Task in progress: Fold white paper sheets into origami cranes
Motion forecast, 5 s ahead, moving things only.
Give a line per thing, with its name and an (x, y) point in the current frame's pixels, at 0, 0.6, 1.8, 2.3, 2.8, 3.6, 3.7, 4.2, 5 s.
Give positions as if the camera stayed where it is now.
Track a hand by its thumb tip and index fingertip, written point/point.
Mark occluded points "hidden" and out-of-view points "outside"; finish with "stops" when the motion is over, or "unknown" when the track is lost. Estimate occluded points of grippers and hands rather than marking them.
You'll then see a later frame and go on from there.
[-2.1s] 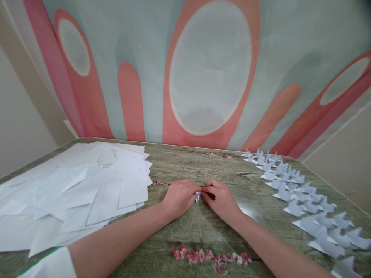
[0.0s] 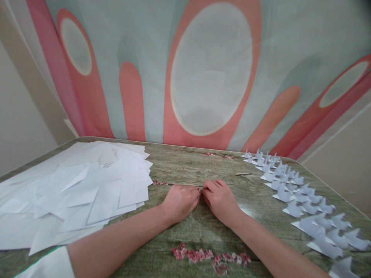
left hand: (197, 197)/(195, 201) (203, 205)/(201, 198) (200, 213)/(204, 199) (198, 223)/(205, 204) (195, 199)/(201, 184) (194, 193)/(193, 190) (194, 192)/(192, 191) (194, 188)/(192, 191) (197, 192)/(199, 191)

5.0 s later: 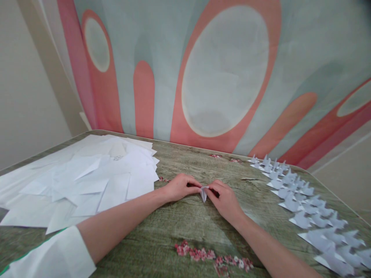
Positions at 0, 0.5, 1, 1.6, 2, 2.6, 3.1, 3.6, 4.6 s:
left hand: (202, 191)/(204, 190) (203, 193)/(201, 191) (202, 194)/(202, 189) (203, 193)/(203, 190) (202, 191)/(203, 190) (196, 191)/(203, 190) (197, 191)/(198, 194) (197, 191)/(199, 193) (193, 193)/(202, 191)
right hand: (206, 190)/(205, 193) (206, 191)/(204, 194) (207, 191)/(204, 191) (205, 191)/(203, 192) (205, 191)/(203, 192) (207, 192)/(203, 192) (208, 194)/(202, 194) (209, 197)/(199, 193) (209, 200)/(199, 194)

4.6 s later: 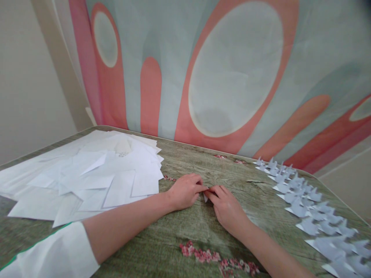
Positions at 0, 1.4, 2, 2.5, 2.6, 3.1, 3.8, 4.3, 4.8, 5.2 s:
left hand: (198, 193)/(207, 191) (199, 192)/(208, 191) (196, 192)/(209, 193) (196, 192)/(208, 193) (196, 193)/(208, 193) (196, 193)/(207, 194) (199, 195)/(208, 193) (200, 197)/(208, 190) (202, 202)/(207, 194) (201, 203)/(207, 196)
right hand: (214, 200)/(204, 194) (214, 203)/(205, 194) (215, 206)/(204, 196) (215, 207)/(204, 196) (216, 207)/(204, 195) (219, 213)/(205, 199) (223, 200)/(212, 194) stops

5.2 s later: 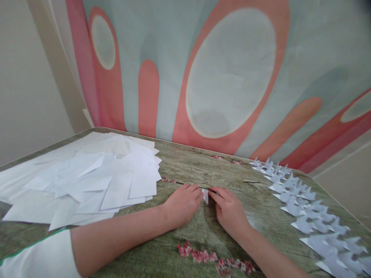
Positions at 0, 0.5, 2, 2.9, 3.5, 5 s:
left hand: (198, 204)/(205, 197) (198, 199)/(200, 201) (204, 209)/(199, 203) (203, 196)/(201, 196) (201, 194)/(204, 192) (203, 197)/(204, 197)
right hand: (220, 202)/(207, 194) (214, 205)/(201, 195) (208, 202)/(200, 196) (208, 193)/(208, 199) stops

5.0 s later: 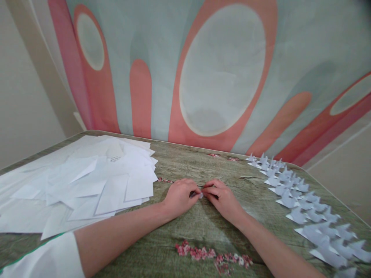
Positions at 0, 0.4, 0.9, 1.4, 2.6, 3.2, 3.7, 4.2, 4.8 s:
left hand: (200, 195)/(201, 196) (199, 199)/(203, 198) (205, 211)/(203, 199) (205, 215)/(201, 201) (196, 197)/(192, 198) (196, 193)/(204, 193) (200, 203)/(206, 193) (200, 190)/(204, 189) (199, 189)/(201, 188)
right hand: (206, 194)/(201, 194) (209, 195)/(200, 194) (210, 195)/(200, 192) (211, 198)/(202, 200) (208, 204)/(200, 199) (210, 206)/(201, 198) (211, 201)/(202, 194) (212, 201)/(201, 194) (207, 198)/(200, 196)

